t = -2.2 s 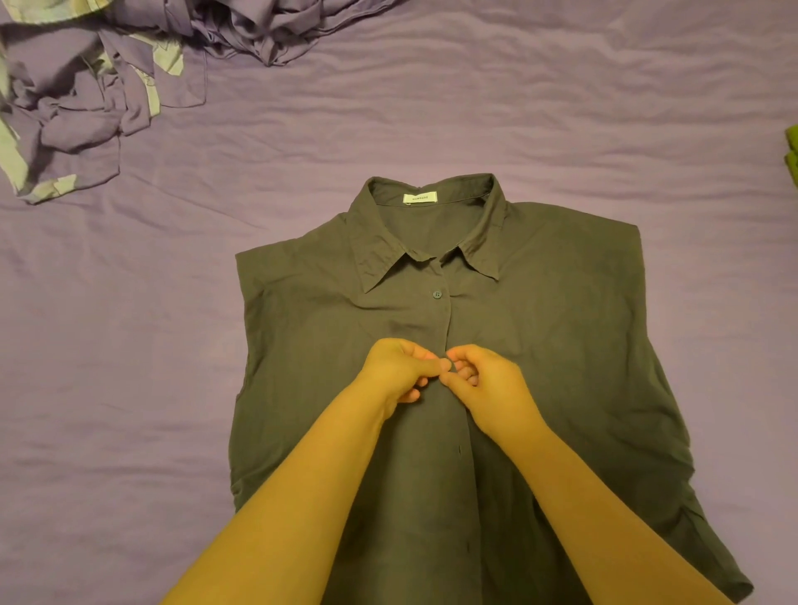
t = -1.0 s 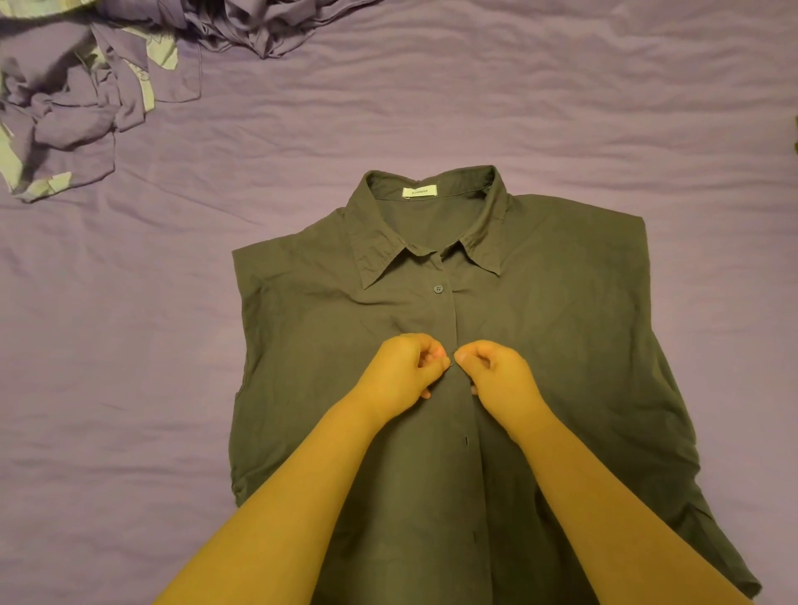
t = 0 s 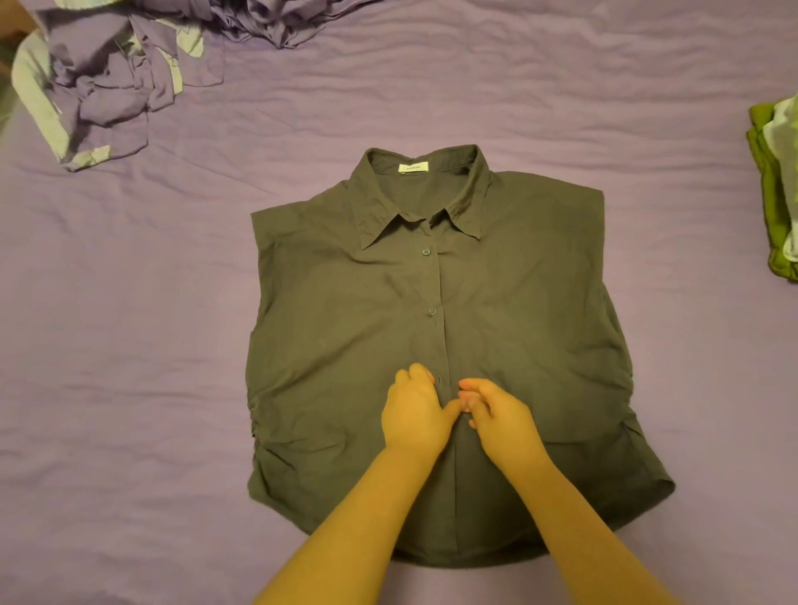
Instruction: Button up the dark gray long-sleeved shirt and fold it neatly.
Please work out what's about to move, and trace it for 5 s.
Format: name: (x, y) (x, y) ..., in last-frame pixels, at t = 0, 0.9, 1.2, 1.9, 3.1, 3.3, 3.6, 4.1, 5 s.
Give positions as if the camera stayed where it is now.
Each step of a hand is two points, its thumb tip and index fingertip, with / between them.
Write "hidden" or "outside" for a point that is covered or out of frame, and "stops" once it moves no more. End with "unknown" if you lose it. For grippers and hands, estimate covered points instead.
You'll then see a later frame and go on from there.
left hand: (455, 393)/(429, 378) (408, 382)/(415, 370) (414, 390)/(420, 376) (434, 377)/(431, 380) (435, 384)/(432, 387) (439, 380)/(435, 383) (440, 380)/(435, 381) (434, 381)/(434, 386) (428, 447)/(424, 444)
right hand: (473, 391)/(461, 379) (433, 376)/(430, 376) (441, 383)/(434, 384) (441, 379)/(431, 380) (445, 384)/(434, 370) (436, 385)/(435, 366) (442, 381)/(440, 370) (443, 380)/(439, 375) (461, 458)/(451, 439)

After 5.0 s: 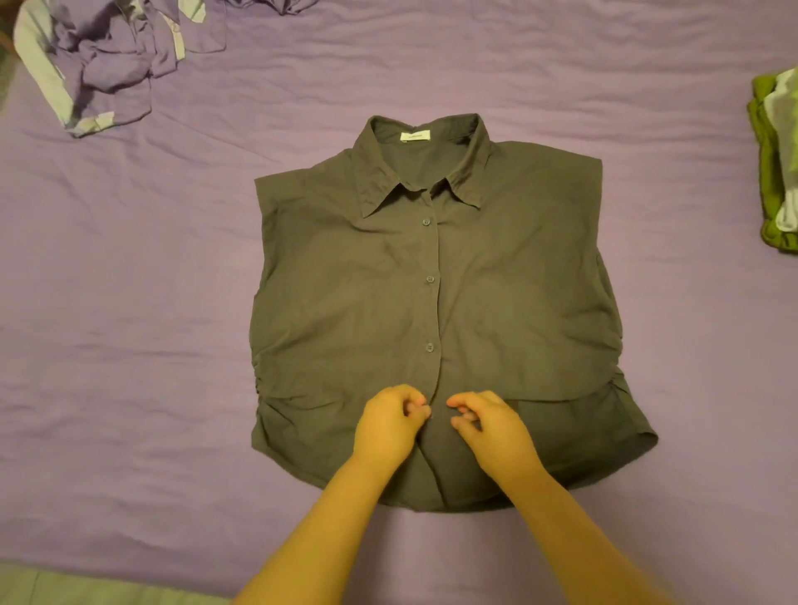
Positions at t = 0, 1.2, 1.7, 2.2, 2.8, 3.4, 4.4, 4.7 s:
left hand: (425, 404)/(421, 402) (413, 424)/(418, 413) (418, 423)/(419, 410) (424, 422)/(427, 416) (430, 416)/(433, 422) (423, 417)/(428, 425) (419, 415)/(424, 418) (417, 406)/(417, 408)
right hand: (456, 415)/(447, 398) (438, 412)/(434, 408) (435, 415)/(430, 413) (441, 417)/(433, 415) (437, 417)/(437, 401) (438, 418)/(435, 410) (436, 411)/(428, 422) (461, 416)/(458, 410)

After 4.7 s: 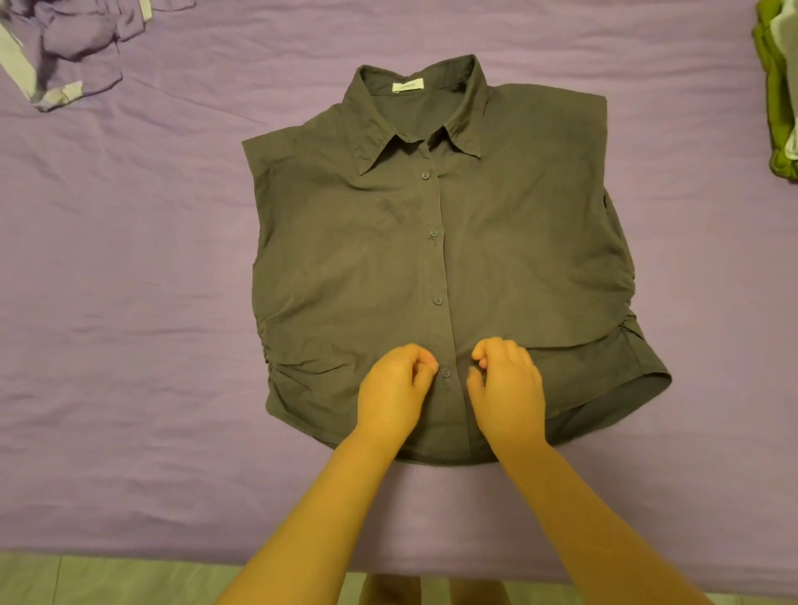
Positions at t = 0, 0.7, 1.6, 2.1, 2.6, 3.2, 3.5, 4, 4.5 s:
dark gray button-up shirt: (441, 266) (441, 266) (447, 257) (425, 193) (423, 132) (424, 144) (424, 144) (424, 144) (438, 155)
left hand: (431, 362)/(431, 365) (457, 387)/(442, 329) (428, 398)/(424, 395) (383, 181)/(351, 178) (358, 67)/(350, 54) (410, 161)/(391, 112) (404, 156)/(391, 93) (300, 193)/(269, 167) (268, 117)/(282, 170)
right hand: (477, 369)/(474, 363) (483, 373)/(490, 322) (470, 376)/(482, 377) (480, 179)/(517, 162) (493, 53)/(495, 44) (428, 146)/(442, 108) (425, 138)/(441, 75) (375, 211)/(389, 196) (359, 204)/(377, 189)

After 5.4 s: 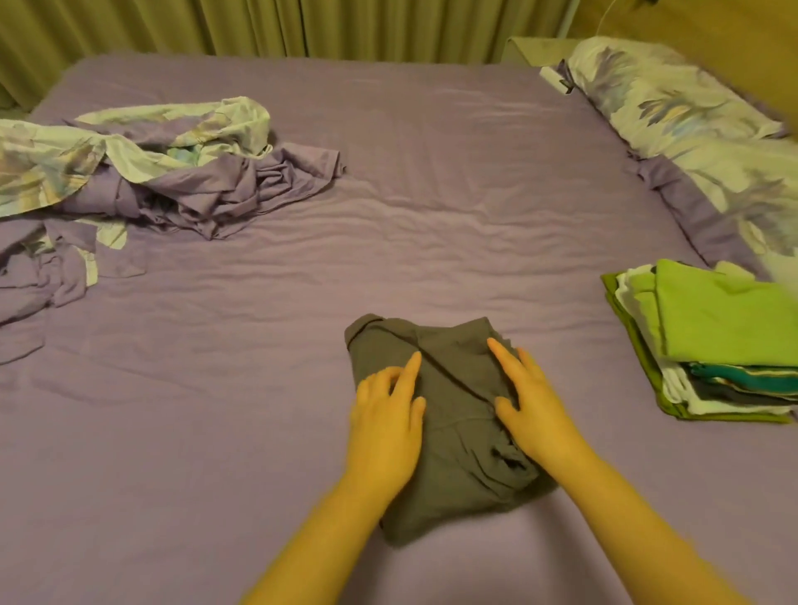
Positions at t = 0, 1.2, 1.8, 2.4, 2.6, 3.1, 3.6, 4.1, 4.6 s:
dark gray button-up shirt: (451, 424) (456, 473) outside outside outside outside (734, 332) (702, 347) (781, 348)
stack of folded green and white clothes: (711, 339) (711, 339) (711, 339) (711, 339) (711, 339) (711, 339) (711, 339) (731, 344) outside
left hand: (425, 392)/(414, 349) (408, 451)/(377, 433) outside/(765, 528) unknown
right hand: (494, 396)/(487, 336) (516, 436)/(528, 399) outside unknown

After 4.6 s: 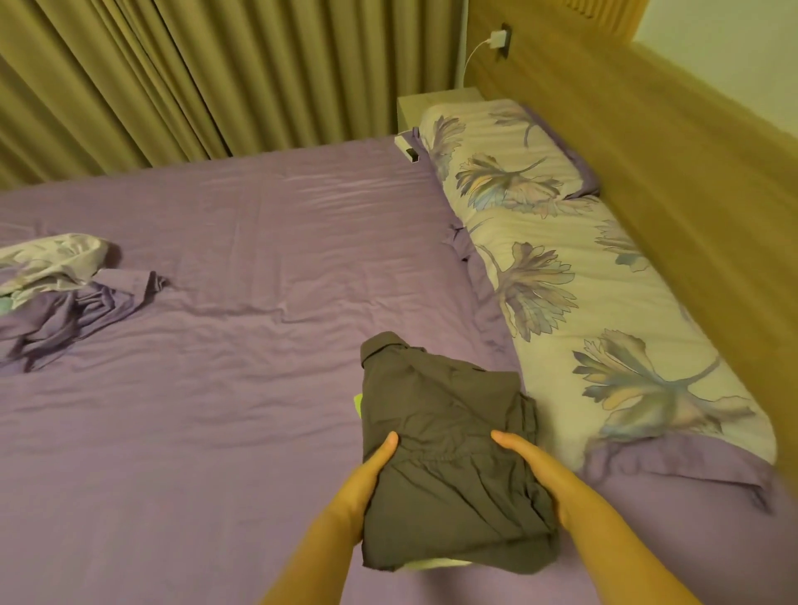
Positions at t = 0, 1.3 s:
dark gray button-up shirt: (451, 459) outside
stack of folded green and white clothes: (446, 480) outside
left hand: (402, 435)/(414, 448) outside
right hand: (491, 434)/(479, 443) outside

